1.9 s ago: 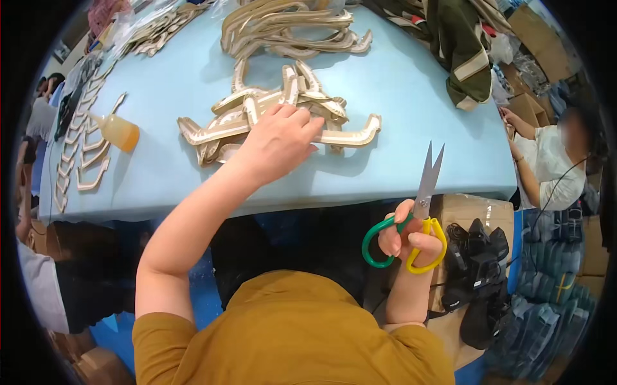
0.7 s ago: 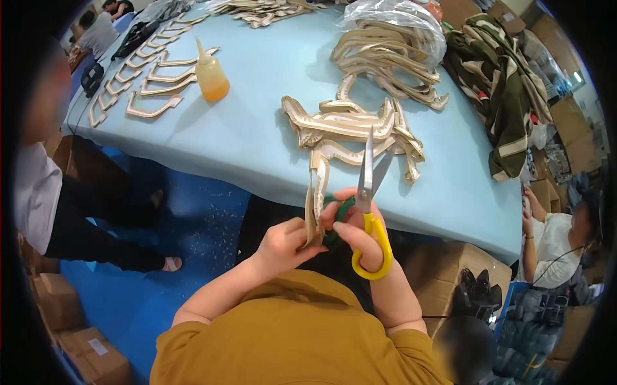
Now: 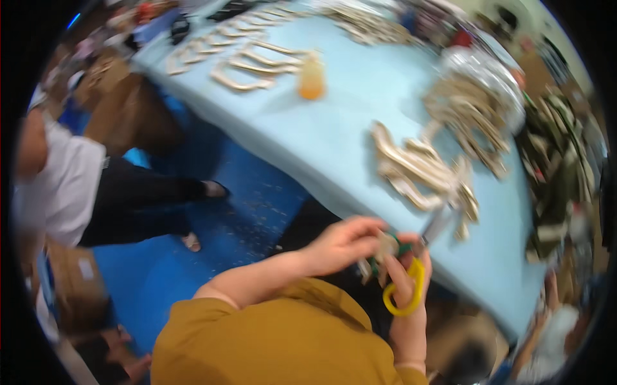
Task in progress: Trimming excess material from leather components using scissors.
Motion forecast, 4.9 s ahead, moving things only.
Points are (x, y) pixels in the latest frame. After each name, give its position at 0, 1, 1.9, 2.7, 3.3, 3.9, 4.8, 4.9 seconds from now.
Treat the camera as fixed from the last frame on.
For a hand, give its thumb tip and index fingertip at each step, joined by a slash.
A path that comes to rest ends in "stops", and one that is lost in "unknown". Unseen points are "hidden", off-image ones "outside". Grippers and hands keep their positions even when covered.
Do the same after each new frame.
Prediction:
scissors with green and yellow handles: (417, 248) (413, 245) (418, 253) (409, 253) (414, 254) (405, 272) (402, 279) (402, 279)
curved beige leather strip: (384, 250) (375, 248) (378, 254) (377, 261) (376, 261) (371, 248) (370, 261) (369, 261)
left hand: (375, 245)/(384, 226) (373, 240)/(375, 248) (383, 261)/(385, 263) (369, 259)/(381, 248) (370, 260)/(372, 252) (367, 242)/(372, 240) (367, 253)/(371, 251) (367, 252)/(371, 251)
right hand: (389, 261)/(399, 237) (386, 253)/(397, 237) (395, 258)/(408, 242) (385, 264)/(394, 248) (385, 268)/(394, 249) (403, 278)/(414, 264) (407, 281)/(412, 277) (408, 281)/(413, 280)

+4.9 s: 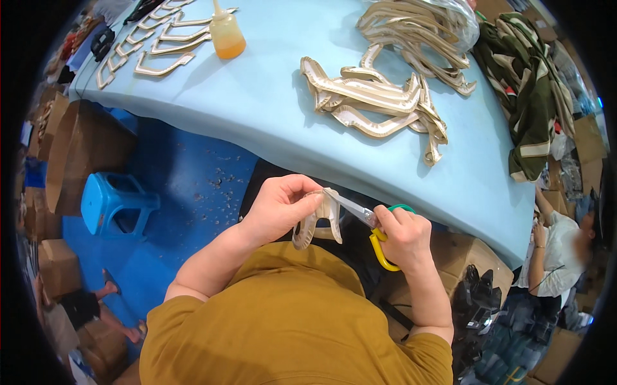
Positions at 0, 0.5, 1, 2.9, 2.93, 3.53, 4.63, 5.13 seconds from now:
scissors with green and yellow handles: (370, 218) (375, 199) (366, 204) (376, 211) (376, 211) (378, 214) (395, 197) (363, 214)
curved beige leather strip: (323, 207) (330, 222) (339, 222) (318, 218) (318, 218) (319, 222) (327, 208) (334, 212)
left hand: (318, 198)/(323, 195) (329, 202)/(329, 207) (336, 199)/(330, 205) (316, 217)/(313, 218) (317, 217)/(313, 218) (318, 219)/(316, 219) (324, 209)/(329, 203) (335, 206)/(330, 209)
right hand: (378, 220)/(383, 217) (346, 215)/(356, 180) (340, 211)/(355, 186) (384, 217)/(386, 201) (385, 217)/(386, 202) (394, 219)/(391, 208) (371, 216)/(380, 190) (341, 216)/(344, 193)

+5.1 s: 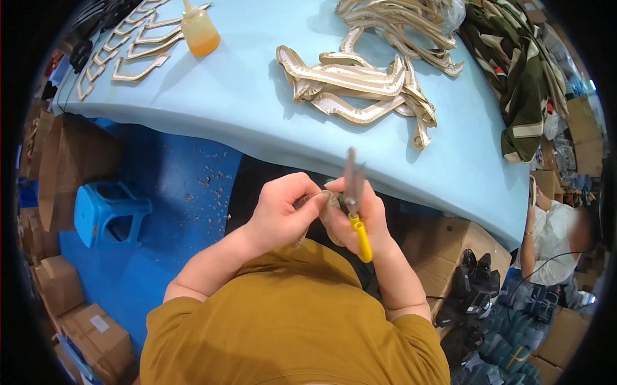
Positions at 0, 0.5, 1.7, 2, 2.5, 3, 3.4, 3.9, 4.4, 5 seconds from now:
scissors with green and yellow handles: (353, 205) (366, 182) (355, 199) (313, 207) (452, 161) (358, 195) (293, 204) (310, 174) (322, 196) (353, 194)
curved beige leather strip: (323, 204) (323, 199) (297, 232) (275, 239) (331, 173) (180, 169) (213, 176) (226, 192) (269, 226) (270, 185)
left hand: (324, 198)/(319, 201) (322, 189)/(323, 201) (265, 190)/(293, 196) (273, 205)/(291, 204) (269, 254)/(279, 243) (179, 171)/(192, 188) (213, 182)/(230, 195) (219, 232)/(222, 220) (291, 246)/(299, 232) (282, 190)/(291, 178)
right hand: (330, 208)/(332, 184) (336, 203)/(339, 178) (332, 231)/(331, 194) (304, 241)/(299, 216) (424, 178)/(441, 150) (319, 215)/(329, 181) (270, 227)/(271, 198) (296, 215)/(288, 190) (300, 233)/(299, 200) (346, 203)/(350, 182)

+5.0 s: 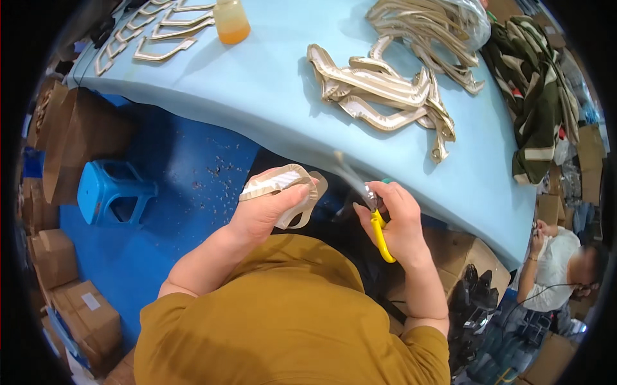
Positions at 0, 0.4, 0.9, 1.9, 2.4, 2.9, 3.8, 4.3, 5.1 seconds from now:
scissors with green and yellow handles: (371, 200) (370, 205) (372, 206) (376, 200) (367, 181) (380, 175) (367, 172) (356, 178) (382, 183)
curved beige leather strip: (292, 183) (299, 189) (298, 191) (299, 186) (298, 180) (336, 204) (335, 216) (330, 221) (345, 218)
left hand: (305, 189)/(313, 179) (314, 196)/(321, 182) (312, 200)/(317, 187) (309, 187)/(317, 179) (311, 176)/(326, 169) (301, 212)/(305, 200) (320, 207)/(327, 198) (314, 213)/(315, 206) (329, 202)/(334, 196)
right hand: (363, 208)/(370, 188) (380, 212)/(382, 195) (381, 212)/(382, 200) (357, 213)/(364, 187) (334, 192)/(345, 165) (348, 208)/(348, 174) (346, 208)/(343, 177) (336, 215)/(334, 187) (358, 212)/(359, 182)

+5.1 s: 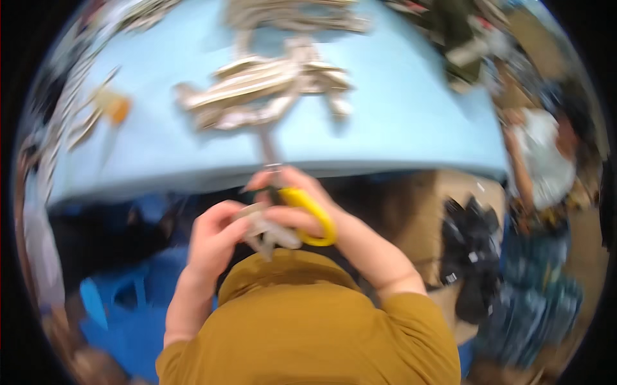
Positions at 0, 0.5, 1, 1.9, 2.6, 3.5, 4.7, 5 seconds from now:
scissors with green and yellow handles: (276, 178) (291, 201) (288, 207) (284, 206) (273, 192) (267, 194) (287, 188) (285, 171)
curved beige leather strip: (262, 229) (229, 217) (234, 220) (257, 234) (253, 227) (244, 220) (246, 209) (246, 198)
left hand: (242, 222)/(246, 213) (222, 214)/(220, 206) (227, 215)/(224, 209) (245, 225)/(246, 221) (246, 215)/(252, 225) (234, 208)/(238, 224) (161, 28)/(159, 19) (172, 42)/(160, 43)
right hand: (266, 219)/(254, 190) (295, 209)/(291, 190) (298, 211)/(292, 198) (274, 230)/(261, 197) (260, 220)/(253, 199) (248, 217)/(245, 201) (270, 215)/(262, 193) (267, 206)/(257, 182)

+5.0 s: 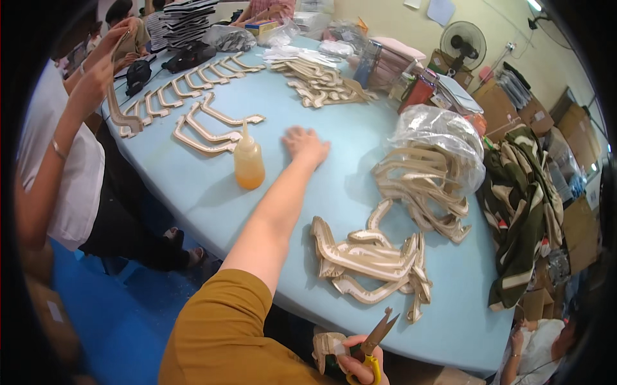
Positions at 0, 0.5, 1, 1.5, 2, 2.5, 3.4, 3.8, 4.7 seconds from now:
scissors with green and yellow handles: (367, 347) (359, 345) (400, 352) (445, 347) (420, 343) (352, 367) (315, 375) (423, 353) (446, 326)
curved beige leather strip: (329, 346) (317, 348) (358, 334) (412, 268) hidden hidden hidden hidden hidden
left hand: (328, 146)/(316, 134) (257, 255)/(265, 244) (331, 380)/(340, 345) (383, 263)/(402, 249) (443, 225)/(452, 218) (339, 334)/(347, 328) (257, 299)/(258, 295) (185, 317)/(189, 314) (339, 273)/(353, 265)
right hand: (341, 360)/(344, 342) (335, 359)/(337, 339) (380, 355)/(391, 333) (429, 349)/(438, 334) (409, 357)/(403, 339) outside/(330, 374) outside (429, 366)/(422, 356) (445, 333)/(443, 318)

